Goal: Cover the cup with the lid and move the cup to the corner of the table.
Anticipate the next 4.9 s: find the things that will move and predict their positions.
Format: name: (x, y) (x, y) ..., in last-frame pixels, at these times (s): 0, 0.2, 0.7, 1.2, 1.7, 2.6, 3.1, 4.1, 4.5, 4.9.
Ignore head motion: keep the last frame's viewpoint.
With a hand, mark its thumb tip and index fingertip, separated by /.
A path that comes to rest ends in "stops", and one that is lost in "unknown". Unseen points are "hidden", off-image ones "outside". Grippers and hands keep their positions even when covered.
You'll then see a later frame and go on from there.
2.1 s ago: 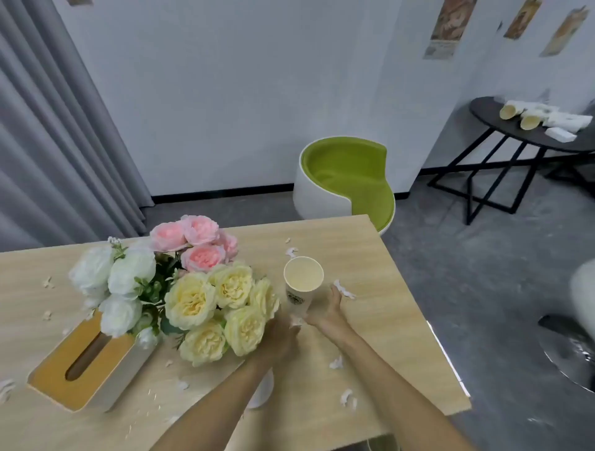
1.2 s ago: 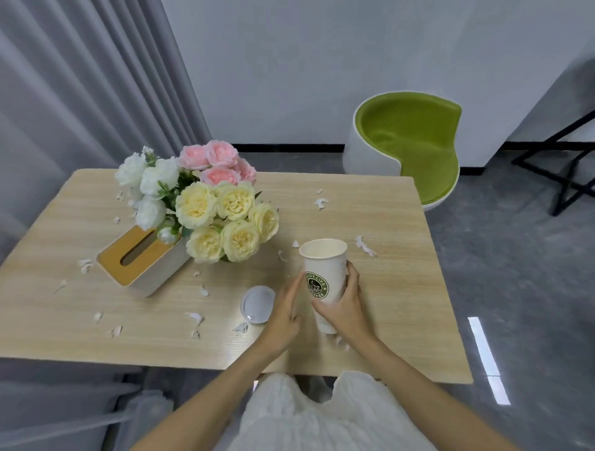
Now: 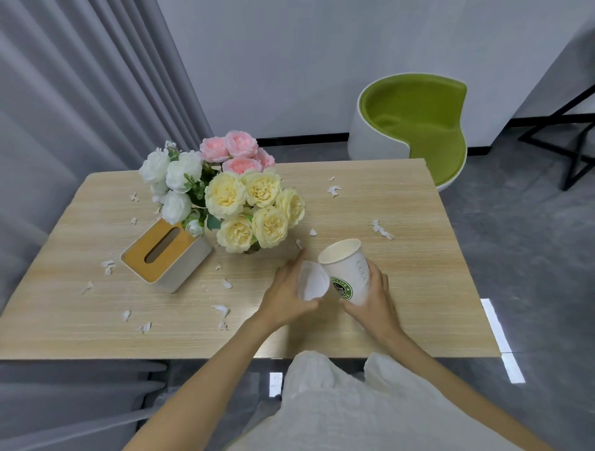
white paper cup with green logo: (349, 274) (362, 265) (396, 277) (398, 280) (398, 276) (432, 303) (440, 307) (430, 297) stops
white plastic cup lid: (311, 281) (322, 272) (363, 249) (388, 252) (392, 243) (447, 281) (451, 284) (444, 271) (442, 271) (446, 275)
left hand: (322, 300)/(303, 245) (334, 289)/(311, 228) (385, 267)/(347, 207) (400, 242)/(394, 237) (415, 263)/(384, 226) (445, 272)/(428, 257) (447, 278)/(437, 269) (450, 280)/(430, 252) (446, 279)/(424, 248) (426, 275)/(430, 267)
right hand: (339, 302)/(364, 260) (354, 294)/(379, 249) (388, 306)/(414, 256) (393, 305)/(420, 255) (383, 294)/(413, 251) (454, 281)/(454, 275) (458, 289)/(459, 276) (452, 264)/(441, 260) (452, 264)/(441, 259) (456, 272)/(449, 263)

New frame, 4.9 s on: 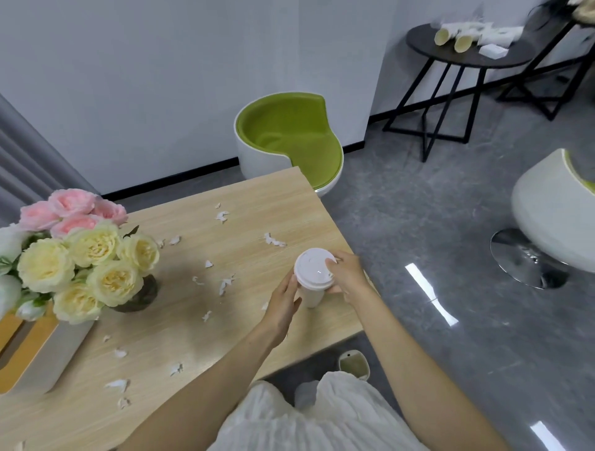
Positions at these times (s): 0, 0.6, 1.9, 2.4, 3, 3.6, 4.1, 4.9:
white paper cup with green logo: (312, 292) (313, 291) (196, 362) outside outside outside outside outside
white plastic cup lid: (315, 267) (312, 266) (175, 342) outside outside outside outside outside
left hand: (299, 273)/(305, 264) (296, 275)/(303, 263) (178, 394)/(174, 329) outside outside outside outside outside
right hand: (327, 261)/(322, 254) (323, 260)/(322, 255) (214, 315)/(206, 323) outside outside outside outside outside

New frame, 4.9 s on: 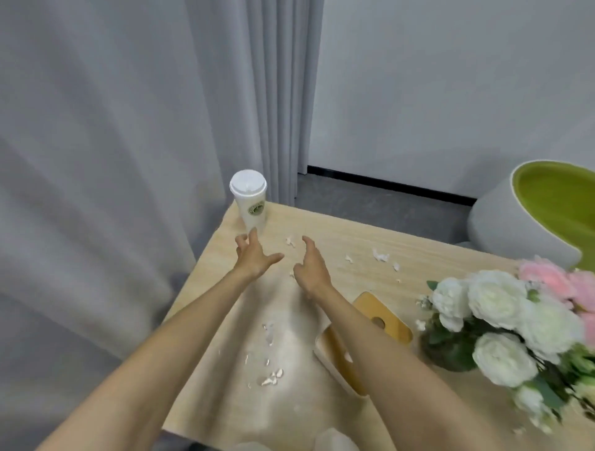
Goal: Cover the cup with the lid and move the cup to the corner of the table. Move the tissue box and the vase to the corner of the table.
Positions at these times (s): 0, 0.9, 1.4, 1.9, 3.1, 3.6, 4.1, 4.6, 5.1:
white tissue box with wooden top: (367, 337) (364, 346) (314, 298) (225, 266) (229, 269) stops
left hand: (284, 257)/(254, 231) (322, 341)/(329, 342) (266, 305)/(279, 306) (183, 277)/(195, 281) (276, 354)/(279, 344) (322, 358)/(321, 353) (379, 398)/(383, 387) (391, 420)/(403, 398) (416, 431)/(398, 373)
right hand: (300, 269)/(304, 238) (377, 378)/(405, 349) (335, 328)/(342, 291) (243, 279)/(248, 254) (287, 346)/(282, 347) (351, 358)/(340, 349) (426, 413)/(414, 411) (460, 431)/(447, 419) (450, 443)/(484, 417)

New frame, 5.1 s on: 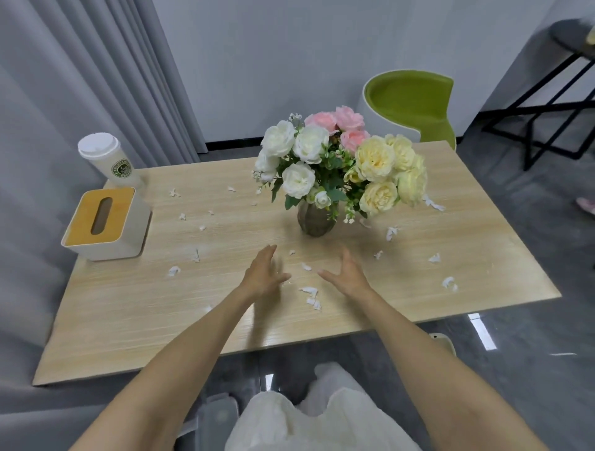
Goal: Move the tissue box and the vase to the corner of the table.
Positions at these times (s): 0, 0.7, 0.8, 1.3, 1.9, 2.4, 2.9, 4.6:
glass vase of roses: (330, 177) (328, 177) (330, 176) (332, 166) (259, 128) (103, 178) outside (54, 274)
left hand: (291, 274)/(274, 245) (319, 248)/(298, 202) (321, 247)/(298, 199) (321, 233)/(303, 190) (282, 215)/(240, 175) (189, 253)/(111, 236) (95, 313)/(7, 321) (96, 329)/(99, 331)
right hand: (316, 271)/(342, 248) (320, 247)/(337, 209) (315, 247)/(334, 209) (316, 242)/(336, 205) (282, 227)/(293, 172) (190, 271)/(170, 207) (101, 326)/(70, 268) (121, 310)/(121, 300)

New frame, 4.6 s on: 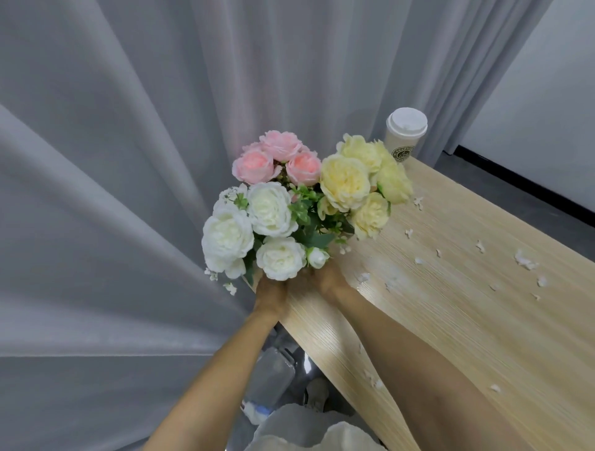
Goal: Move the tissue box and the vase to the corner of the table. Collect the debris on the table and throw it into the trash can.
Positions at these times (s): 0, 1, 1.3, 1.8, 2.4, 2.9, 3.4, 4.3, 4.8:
bunch of white paper scraps: (525, 260) (525, 260) (525, 260) (525, 260) (525, 260) (522, 260) (535, 300) (495, 285) (503, 300)
left hand: (286, 271)/(285, 270) (374, 355)/(362, 326) (396, 342)/(386, 314) (422, 266)/(417, 251) (423, 206)/(424, 204) (485, 248)/(491, 247) (475, 249)/(473, 245) (418, 260)/(422, 259) (429, 243)/(431, 244)
right hand: (307, 268)/(311, 257) (441, 364)/(431, 337) (457, 356)/(447, 332) (448, 277)/(442, 262) (485, 264)/(476, 248) (525, 273)/(519, 260) (544, 303)/(538, 299) (498, 295)/(490, 291) (502, 302)/(506, 293)

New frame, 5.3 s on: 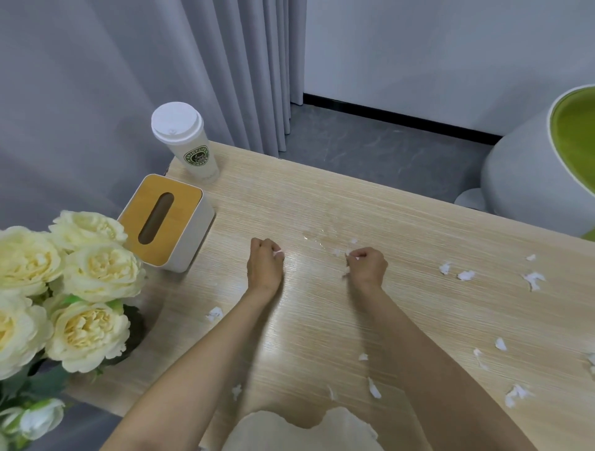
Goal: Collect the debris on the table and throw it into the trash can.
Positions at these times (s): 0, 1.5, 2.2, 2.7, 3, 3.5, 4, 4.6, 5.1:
bunch of white paper scraps: (350, 260) (346, 344) (318, 350) (323, 341) (323, 341) (325, 343) (341, 347) (342, 353) (330, 356)
left hand: (278, 251)/(278, 252) (345, 343)/(345, 335) (226, 326)/(213, 319) (252, 302)/(249, 293) (225, 299)/(226, 298) (237, 301)/(238, 286) (306, 318)/(313, 306) (259, 316)/(260, 319) (287, 338)/(290, 327)
right hand: (354, 259)/(350, 257) (334, 328)/(331, 331) (295, 335)/(302, 346) (308, 326)/(310, 333) (308, 326)/(309, 333) (310, 324)/(307, 328) (329, 322)/(324, 333) (334, 330)/(325, 340) (323, 334)/(312, 344)

